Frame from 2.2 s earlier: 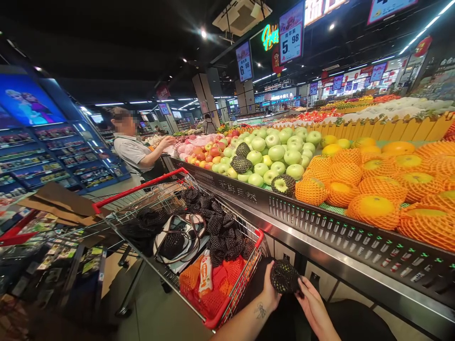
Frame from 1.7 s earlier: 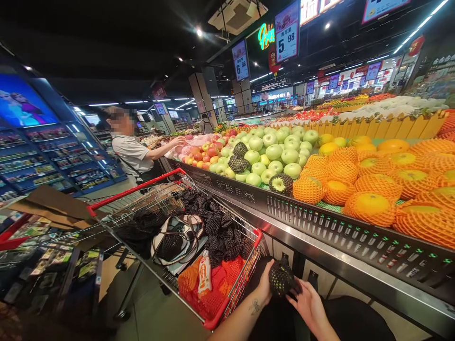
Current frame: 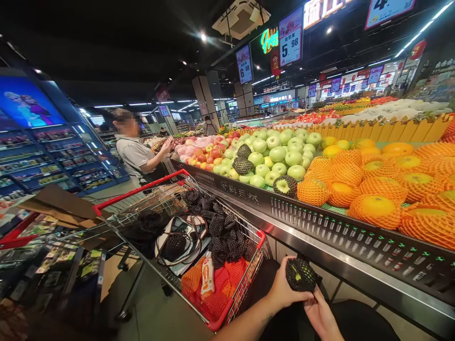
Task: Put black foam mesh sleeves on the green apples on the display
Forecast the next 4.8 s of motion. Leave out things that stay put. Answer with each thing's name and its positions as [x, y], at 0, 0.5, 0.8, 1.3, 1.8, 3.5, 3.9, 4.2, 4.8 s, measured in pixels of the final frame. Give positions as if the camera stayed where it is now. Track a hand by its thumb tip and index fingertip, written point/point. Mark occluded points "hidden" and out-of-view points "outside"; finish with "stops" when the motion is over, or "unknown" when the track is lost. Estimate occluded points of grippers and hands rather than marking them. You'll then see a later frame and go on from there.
green apple in black mesh sleeve: [301, 276] [296, 281] [301, 285] [277, 246] [269, 159] stops
black foam mesh sleeve: hidden hidden hidden hidden hidden hidden [236, 240] [248, 239] [293, 275]
left hand: [313, 300]/[296, 260] [307, 306]/[293, 266] [313, 311]/[297, 271] [285, 252]/[269, 228] [276, 158]/[259, 158] [241, 236]/[238, 233] [239, 230]/[236, 226] [253, 235]/[243, 220] [284, 276]/[283, 249]
right hand: [311, 287]/[311, 280] [313, 277]/[299, 279] unknown

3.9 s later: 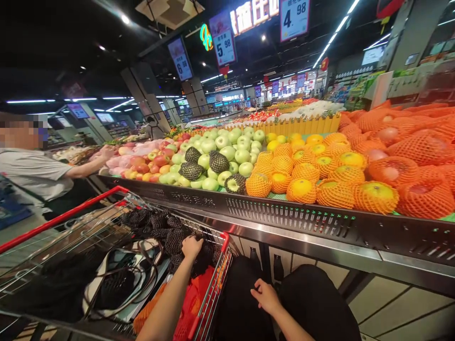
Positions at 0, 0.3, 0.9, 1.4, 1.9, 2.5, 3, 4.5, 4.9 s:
black foam mesh sleeve: [200, 250] [207, 247] [256, 265] [255, 266] [258, 270] [257, 272] [261, 271] [267, 304] [263, 284]
left hand: [201, 238]/[198, 236] [212, 242]/[199, 229] [248, 269]/[245, 244] [250, 268]/[250, 259] [257, 263]/[256, 258] [252, 263]/[249, 257] [252, 261]/[257, 265] [259, 303]/[270, 289] [256, 264]/[260, 260]
right hand: [251, 291]/[255, 291] [249, 278]/[252, 281] [262, 274]/[257, 265] [269, 262]/[261, 269] [258, 273]/[256, 271] [261, 270]/[263, 272] [269, 272]/[263, 269] unknown

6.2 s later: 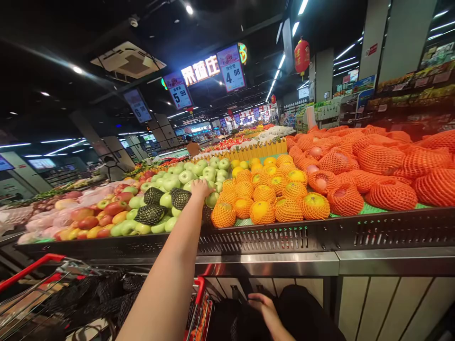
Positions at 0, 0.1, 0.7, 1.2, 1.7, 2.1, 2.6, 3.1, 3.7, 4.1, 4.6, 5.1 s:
black foam mesh sleeve: [249, 317] [248, 317] [250, 320] [249, 324] [250, 338] outside [248, 326] [250, 330] [235, 320] [250, 319] [258, 320] [254, 326]
green apple: [207, 186] [208, 186] [209, 176] [220, 189] [236, 276] [240, 316] [237, 308] [241, 315] [228, 304] [232, 308] [242, 316] [248, 327]
left hand: [219, 186]/[208, 181] [219, 187]/[209, 180] [206, 172]/[206, 171] [209, 184]/[226, 182] [225, 260]/[245, 258] [241, 319]/[234, 304] [239, 314]/[232, 299] [229, 311]/[238, 298] [228, 301]/[227, 292] [232, 307]/[228, 294] [242, 317]/[243, 302] [240, 321]/[245, 313]
right hand: [250, 301]/[250, 296] [249, 302]/[249, 297] [247, 304]/[246, 300] [247, 306]/[247, 302] [244, 332]/[241, 316] outside/[241, 336] [248, 311]/[249, 295] [250, 304]/[254, 299] [248, 303]/[248, 316] [252, 296]/[249, 299] [250, 296]/[248, 300] unknown

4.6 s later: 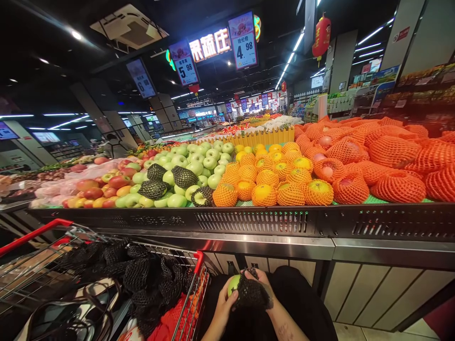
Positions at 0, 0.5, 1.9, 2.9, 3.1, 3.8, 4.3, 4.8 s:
black foam mesh sleeve: [251, 292] [247, 297] [248, 284] [239, 265] [237, 265] [232, 276] [231, 273] [241, 274]
green apple: [237, 287] [242, 297] [247, 281] [239, 265] [237, 265] [234, 276] [232, 273] [241, 274]
left hand: [237, 288]/[238, 276] [234, 291]/[240, 285] [238, 275]/[238, 283] [247, 270]/[233, 252] [247, 272]/[230, 253] [232, 283]/[231, 261] [227, 283]/[229, 259] [230, 282]/[241, 257]

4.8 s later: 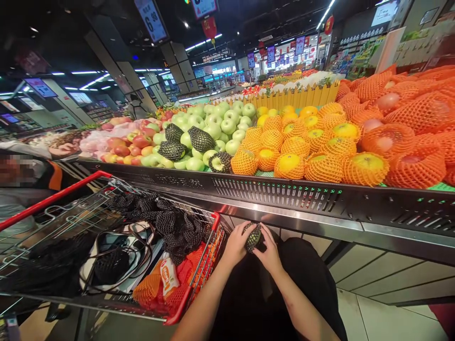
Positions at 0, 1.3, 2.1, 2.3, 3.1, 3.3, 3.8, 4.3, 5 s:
black foam mesh sleeve: [254, 238] [261, 237] [256, 238] [255, 240] [253, 245] [235, 237] [166, 127] [235, 125] [233, 129]
green apple: [254, 238] [261, 237] [257, 238] [255, 239] [253, 242] [235, 234] [163, 126] [235, 125] [233, 129]
left hand: [243, 242]/[256, 224] [254, 247]/[258, 224] [253, 251]/[260, 229] [252, 250]/[256, 228] [253, 254]/[251, 231] [238, 249]/[236, 221] [182, 131]/[155, 112] [243, 130]/[232, 116] [177, 185]/[177, 187]
right hand: [254, 247]/[258, 229] [260, 242]/[266, 231] [255, 242]/[257, 230] [253, 244]/[258, 229] [247, 252]/[253, 235] [249, 254]/[249, 233] [245, 248]/[244, 239] [246, 246]/[245, 239] [240, 251]/[239, 245]

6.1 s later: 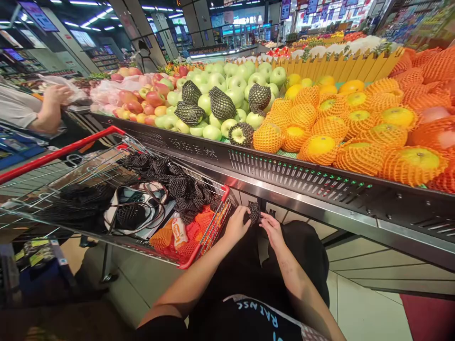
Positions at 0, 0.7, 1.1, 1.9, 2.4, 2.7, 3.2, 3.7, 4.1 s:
black foam mesh sleeve: [254, 213] [252, 219] [260, 227] [266, 222] [261, 227] [261, 229] [263, 232] [257, 233] [254, 251]
green apple: hidden hidden hidden [217, 81] [217, 51] [201, 68] [225, 142] [257, 186] [250, 222]
left hand: [248, 221]/[250, 214] [240, 220]/[248, 210] [253, 226]/[251, 223] [231, 87]/[220, 79] [227, 59]/[214, 42] [197, 54]/[225, 53] [207, 126]/[243, 126] [241, 177]/[253, 173] [255, 224]/[250, 210]
right hand: [263, 219]/[261, 215] [261, 225]/[258, 219] [264, 216]/[260, 214] [264, 220]/[263, 216] [262, 217]/[261, 216] [261, 217]/[260, 217] [262, 219]/[262, 218] [260, 226]/[257, 223] [258, 246]/[252, 243]

